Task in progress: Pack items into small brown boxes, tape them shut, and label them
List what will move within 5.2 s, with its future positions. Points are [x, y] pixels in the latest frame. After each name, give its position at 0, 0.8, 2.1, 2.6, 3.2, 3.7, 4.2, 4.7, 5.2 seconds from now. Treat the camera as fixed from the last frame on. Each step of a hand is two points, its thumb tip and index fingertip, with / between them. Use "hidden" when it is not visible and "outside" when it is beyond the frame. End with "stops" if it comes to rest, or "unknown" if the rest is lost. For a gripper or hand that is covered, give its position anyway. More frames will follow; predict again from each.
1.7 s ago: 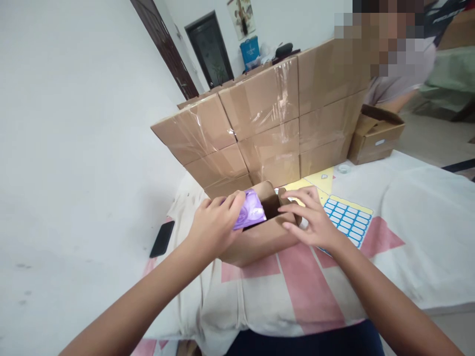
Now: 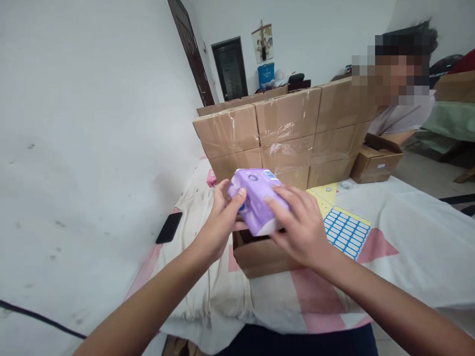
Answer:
purple soft pack: [258, 201] [267, 221] [274, 223] stops
small brown cardboard box: [266, 254] [269, 244] [275, 235] stops
left hand: [246, 190]/[232, 182] [246, 256]/[256, 255] [247, 241]/[253, 223] [262, 252]/[266, 232] stops
right hand: [268, 222]/[262, 199] [278, 213]/[277, 207] [307, 238]/[305, 218] [313, 226]/[303, 218] [295, 204]/[298, 208] [295, 201]/[299, 205] [298, 205]/[299, 206] [299, 210]/[306, 214] [299, 205]/[302, 214]

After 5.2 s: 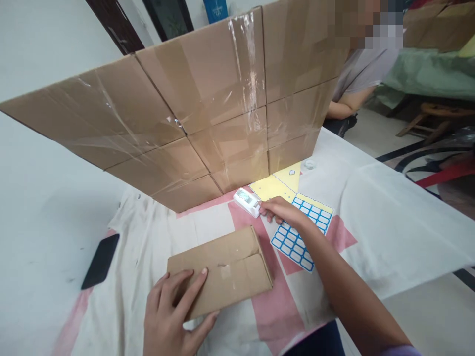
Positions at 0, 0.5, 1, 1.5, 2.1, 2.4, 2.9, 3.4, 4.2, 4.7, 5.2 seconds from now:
small brown cardboard box: [220, 271] [222, 266] [223, 266] [224, 264] [202, 298] [213, 273] [211, 272] [213, 271] [217, 275] [213, 268] [225, 284]
blue-bordered label sheet: [301, 231] [301, 231] [301, 231] [301, 231] [301, 231] [301, 231] [301, 231] [301, 231] [301, 231] [297, 236] [306, 242]
clear tape strip: hidden hidden [261, 213] [265, 215] [204, 318] [187, 298] [206, 275] [212, 261] [212, 261] hidden hidden
left hand: [206, 299]/[204, 272] [208, 300]/[203, 274] [209, 298]/[203, 273] [211, 301]/[204, 274] outside [148, 320]/[147, 333] [190, 278]/[185, 286] [192, 274]/[194, 247] [195, 274]/[195, 249] [187, 262]/[183, 237] [345, 284]/[353, 281]
right hand: [258, 203]/[262, 214] [260, 213]/[262, 213] [259, 214]/[262, 214] [258, 216]/[265, 219] [206, 349]/[187, 322] [221, 273]/[210, 256] [223, 269]/[208, 256] [222, 273]/[210, 258] [267, 241]/[255, 236] [310, 206]/[311, 207] [311, 215]/[313, 218]

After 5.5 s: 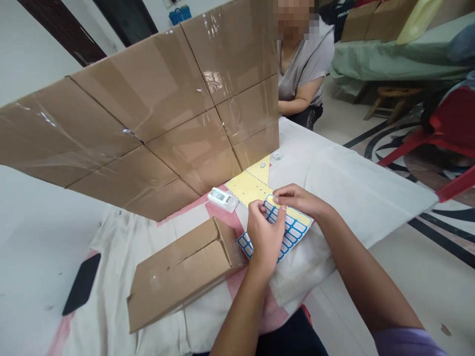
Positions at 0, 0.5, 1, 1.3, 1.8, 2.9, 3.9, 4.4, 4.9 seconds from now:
small brown cardboard box: [186, 273] [186, 273] [186, 273] [186, 273] [186, 273] [193, 260] [189, 274] [316, 142] [301, 130]
small white label sticker: hidden [266, 207] [265, 210] [276, 220] [260, 233] [307, 139] stops
left hand: [280, 206]/[266, 204] [267, 212]/[269, 219] [262, 212]/[266, 219] [270, 230]/[274, 240] [206, 296]/[208, 293] [160, 277]/[153, 255] [152, 298]/[125, 278] unknown
right hand: [271, 201]/[283, 208] [270, 205]/[278, 213] [274, 198]/[284, 205] [283, 196]/[279, 197] [258, 243]/[258, 251] [242, 267]/[226, 259] [230, 313]/[224, 257] [310, 154]/[342, 134] [223, 186]/[225, 164]

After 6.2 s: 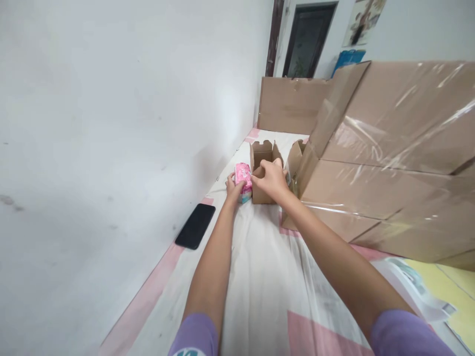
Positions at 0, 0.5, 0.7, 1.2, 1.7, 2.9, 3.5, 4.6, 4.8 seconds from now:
small brown cardboard box: [266, 173] [284, 176] [369, 265] outside hidden outside hidden outside outside
pink wet wipes pack: [243, 181] [226, 201] [218, 291] hidden hidden outside outside hidden hidden
left hand: [241, 177]/[236, 174] [214, 198]/[210, 185] [177, 284]/[198, 249] outside/[255, 326] unknown
right hand: [255, 176]/[260, 175] [262, 206]/[279, 209] [394, 329]/[447, 339] unknown

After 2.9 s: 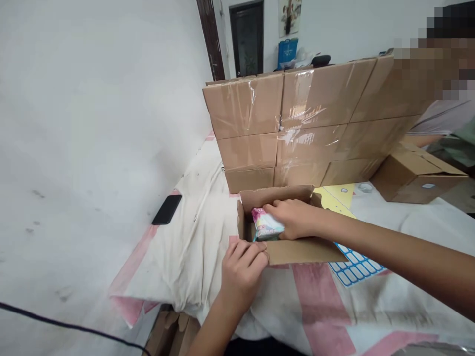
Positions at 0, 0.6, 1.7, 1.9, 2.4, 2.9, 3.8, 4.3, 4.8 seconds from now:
small brown cardboard box: [291, 232] [292, 235] [300, 226] [295, 228] [293, 233] [293, 237] [293, 232] [285, 231] [289, 229]
pink wet wipes pack: [269, 222] [280, 230] hidden hidden hidden hidden hidden hidden hidden
left hand: [260, 252]/[267, 260] [256, 251]/[265, 259] [264, 237]/[270, 216] [267, 246]/[273, 217] [266, 250]/[268, 221] [268, 250]/[267, 221] [263, 248]/[266, 220] [260, 253]/[266, 222] [261, 248]/[264, 220]
right hand: [281, 235]/[264, 211] [298, 225]/[292, 211] [336, 234]/[325, 217] [380, 229]/[373, 222] [315, 200]/[312, 201] [300, 198]/[303, 202] [310, 207]/[313, 207] [310, 211]/[317, 214] [307, 211]/[310, 216]

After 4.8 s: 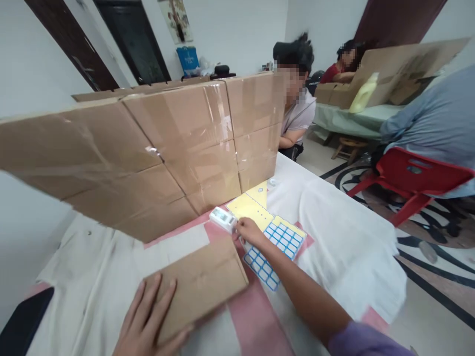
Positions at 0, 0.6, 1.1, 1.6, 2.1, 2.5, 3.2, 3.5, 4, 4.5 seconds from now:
small brown cardboard box: [199, 284] [207, 289] [204, 293] [202, 324] [199, 330] [198, 320] [200, 311] [200, 307] [199, 306] [203, 300]
clear tape strip: [235, 233] [259, 262] [228, 285] [205, 325] [183, 320] [188, 299] [193, 298] [196, 290] [194, 288] hidden
left hand: [181, 319]/[171, 286] [187, 311]/[175, 278] [199, 318]/[177, 290] [196, 318]/[193, 298] [172, 310]/[177, 318] [181, 290]/[185, 298] [188, 300]/[182, 308] [190, 298]/[175, 312] [181, 285]/[166, 291] [174, 292]/[172, 279]
right hand: [234, 227]/[236, 232] [260, 255]/[261, 250] [230, 281]/[224, 234] [212, 320]/[196, 273] [214, 282]/[203, 268] [215, 285]/[206, 271] [214, 284]/[204, 271] [214, 284]/[204, 272] [214, 285]/[204, 273] [275, 227]/[265, 216]

